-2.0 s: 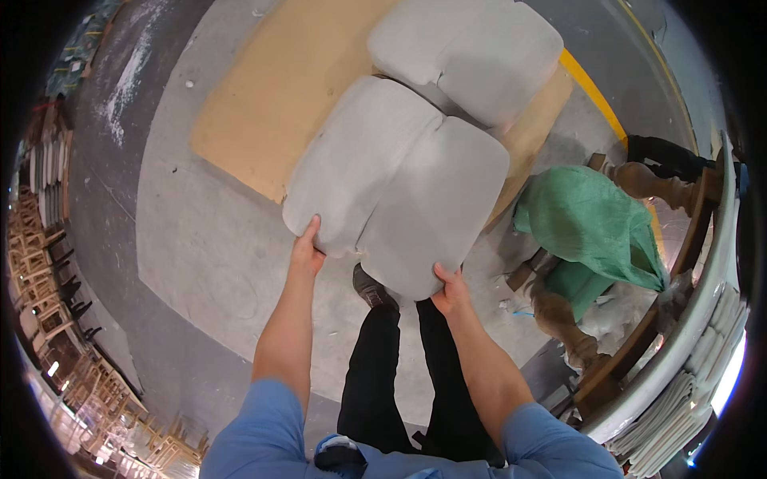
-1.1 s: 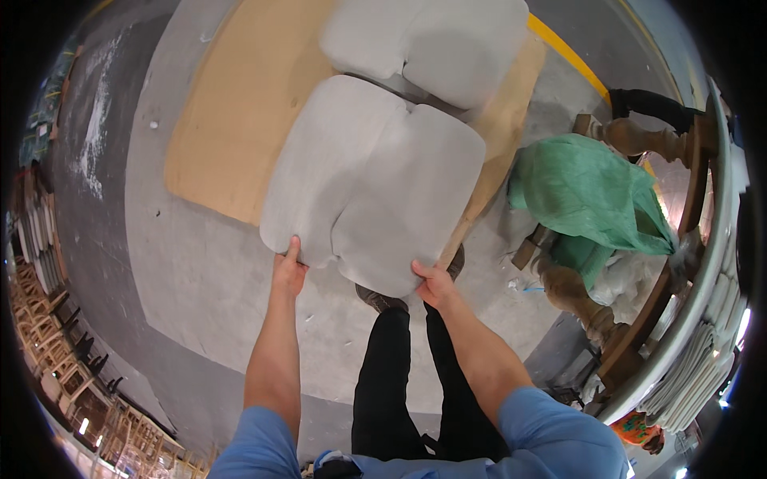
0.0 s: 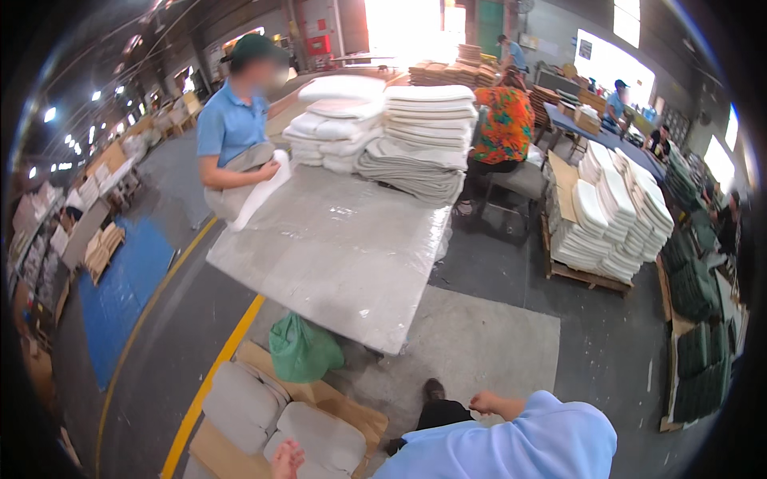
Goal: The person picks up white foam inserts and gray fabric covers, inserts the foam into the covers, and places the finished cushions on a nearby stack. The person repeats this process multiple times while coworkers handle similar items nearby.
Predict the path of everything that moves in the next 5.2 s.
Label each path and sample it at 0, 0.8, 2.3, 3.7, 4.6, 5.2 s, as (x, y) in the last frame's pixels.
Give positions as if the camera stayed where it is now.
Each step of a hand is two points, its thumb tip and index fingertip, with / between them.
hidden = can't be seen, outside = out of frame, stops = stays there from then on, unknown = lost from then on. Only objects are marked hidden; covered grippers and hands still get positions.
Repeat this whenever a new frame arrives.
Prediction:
white foam insert: (429, 92) (429, 92) (429, 92) (403, 198) (389, 287) (385, 284)
left hand: (287, 449)/(292, 441) (573, 377)/(593, 382) (434, 142)/(435, 135) (323, 260)/(331, 264) (317, 327)/(319, 336) (354, 278)/(341, 271)
right hand: (466, 410)/(469, 410) (538, 354)/(537, 357) (491, 120)/(490, 125) (465, 183)/(458, 179) (421, 237)/(422, 233) (373, 262)/(364, 250)

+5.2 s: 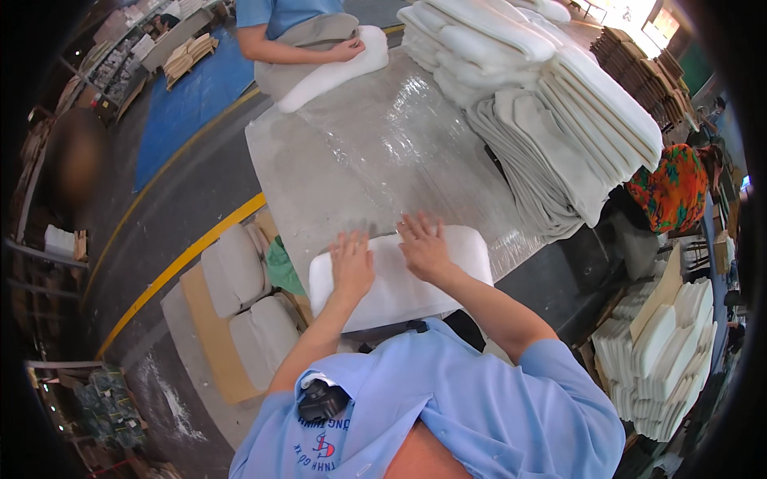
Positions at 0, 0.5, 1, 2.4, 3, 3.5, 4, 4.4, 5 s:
white foam insert: (399, 277) (394, 282) (392, 276) (390, 268) (397, 293) (399, 293) (405, 288) (402, 279) (401, 283)
gray fabric cover: (550, 150) (550, 150) (550, 150) (550, 150) (550, 150) (550, 150) (550, 150) (550, 146) (556, 118)
left hand: (368, 253)/(359, 233) (375, 260)/(367, 242) (339, 253)/(330, 238) (274, 270)/(291, 271) (373, 331)/(375, 294) (369, 328)/(373, 298) (368, 320)/(374, 289) (363, 307)/(367, 279) (368, 306)/(370, 279)
right hand: (401, 246)/(403, 222) (393, 257)/(395, 236) (388, 245)/(395, 223) (497, 230)/(483, 234) (495, 268)/(483, 268) (447, 284)/(440, 273) (482, 219)/(482, 221) (531, 145)/(536, 140) (569, 117)/(569, 114)

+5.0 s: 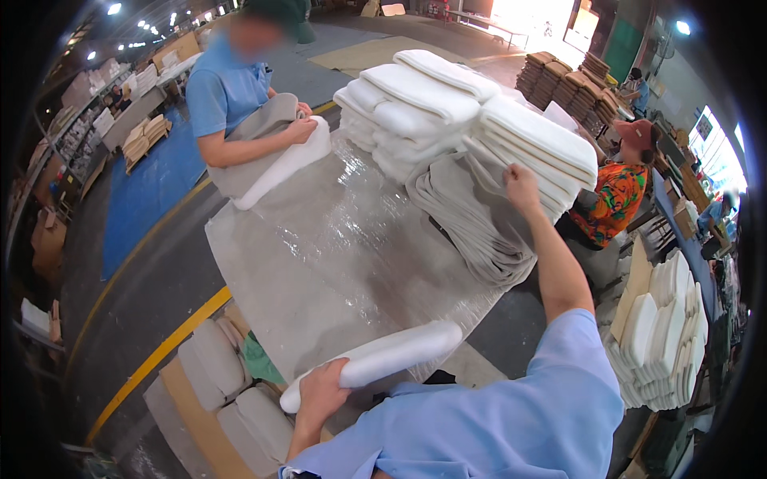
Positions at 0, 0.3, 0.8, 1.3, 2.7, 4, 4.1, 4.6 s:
white foam insert: (374, 362) (372, 365) (370, 376) stops
gray fabric cover: (491, 175) (473, 182) (407, 245) (354, 257) (393, 281) (358, 349) (358, 348) (336, 374)
left hand: (348, 387)/(345, 363) (351, 391)/(349, 366) (365, 397)/(361, 373) (342, 325)/(336, 312) (358, 313)/(378, 294) (294, 371)/(311, 359) (297, 369)/(313, 357) (288, 405)/(298, 399)
right hand: (503, 171)/(503, 167) (518, 143)/(510, 138) (423, 196)/(415, 190) (402, 216)/(393, 208) (433, 271)/(430, 261) (294, 358)/(311, 369) (296, 363)/(313, 371) (296, 395)/(296, 396)

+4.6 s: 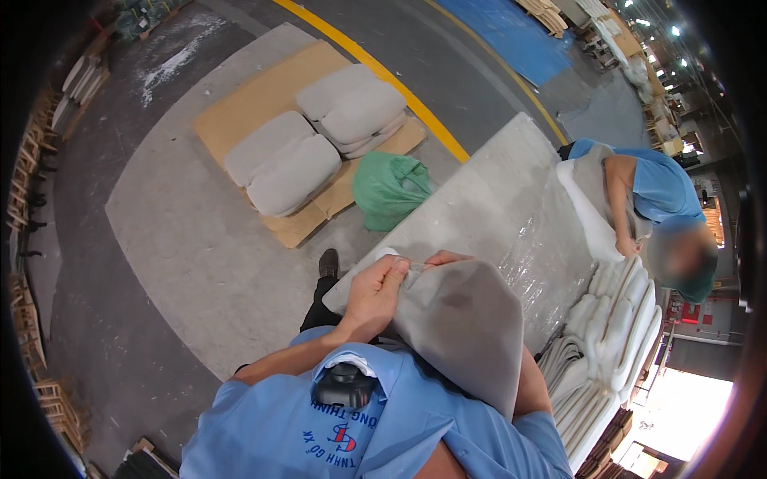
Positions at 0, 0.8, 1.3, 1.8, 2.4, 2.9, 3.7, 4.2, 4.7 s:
white foam insert: (386, 255) hidden hidden hidden (437, 359) (444, 370) (459, 393) (447, 370) (447, 370)
gray fabric cover: (461, 329) (421, 308) (408, 326) (434, 302) (475, 302) (440, 291) (444, 342) (425, 347) (416, 354)
left hand: (404, 262)/(407, 270) (374, 248)/(375, 245) (358, 271)/(375, 248) (365, 252)/(380, 243) (388, 253)/(392, 249) (379, 212)/(380, 212) (462, 355)/(478, 347) (421, 374)/(443, 366) (395, 361)/(390, 373)
right hand: (431, 282)/(426, 280) (398, 250)/(393, 243) (496, 429)/(509, 391) (489, 387)/(501, 376) (517, 383)/(504, 396) (478, 378)/(477, 378) (444, 400)/(448, 392) (413, 356)/(421, 323) (411, 383)/(423, 363)

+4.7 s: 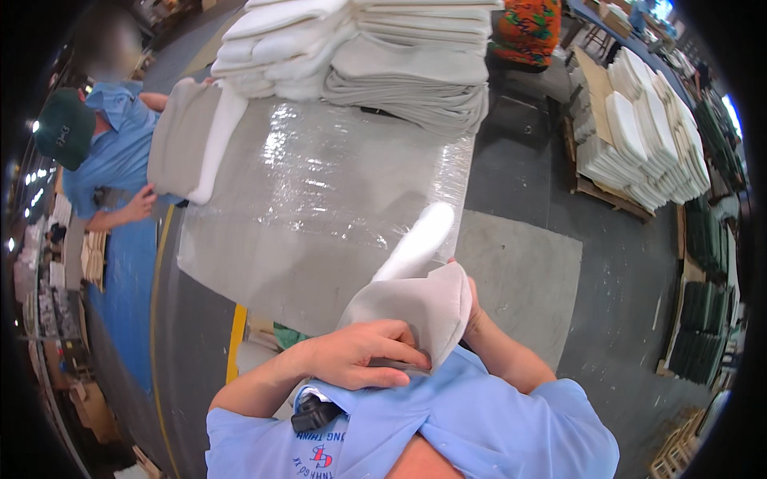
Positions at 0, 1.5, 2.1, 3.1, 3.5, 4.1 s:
gray fabric cover: (410, 314) (391, 340) (383, 310) (382, 295) (371, 298) (373, 296)
left hand: (404, 386)/(425, 364) (385, 301)/(399, 300) (376, 260)/(370, 257) (422, 247)/(413, 251) (421, 246)/(415, 248) (431, 254)/(417, 250)
right hand: (454, 259)/(425, 272) (430, 279)/(431, 268) (423, 268)/(425, 267) (435, 250)/(421, 250) (434, 268)/(421, 264) (430, 260)/(421, 269)

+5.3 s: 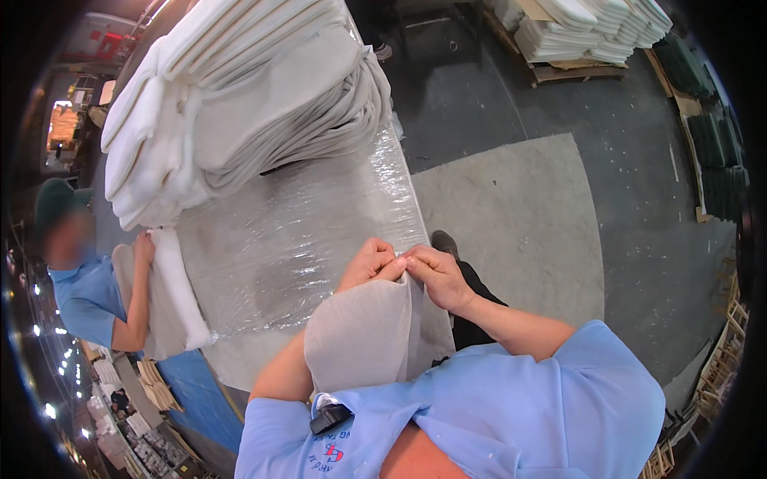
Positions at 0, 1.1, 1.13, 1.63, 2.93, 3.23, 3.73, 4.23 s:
gray fabric cover: (363, 335) (407, 341) (407, 341) (416, 339) (424, 354) (426, 354) (429, 345) (435, 342)
left hand: (403, 262)/(394, 275) (451, 276)/(442, 277) (452, 276)/(441, 277) (463, 275)/(451, 281) (396, 341)/(395, 351) (395, 336)/(400, 338) (392, 333)/(394, 327) (394, 336)/(386, 326)
right hand: (408, 262)/(400, 269) (455, 278)/(452, 292) (455, 277)/(451, 291) (460, 263)/(440, 270) (442, 267)/(423, 279) (442, 281)/(427, 282) (447, 254)/(429, 269) (445, 256)/(429, 273)

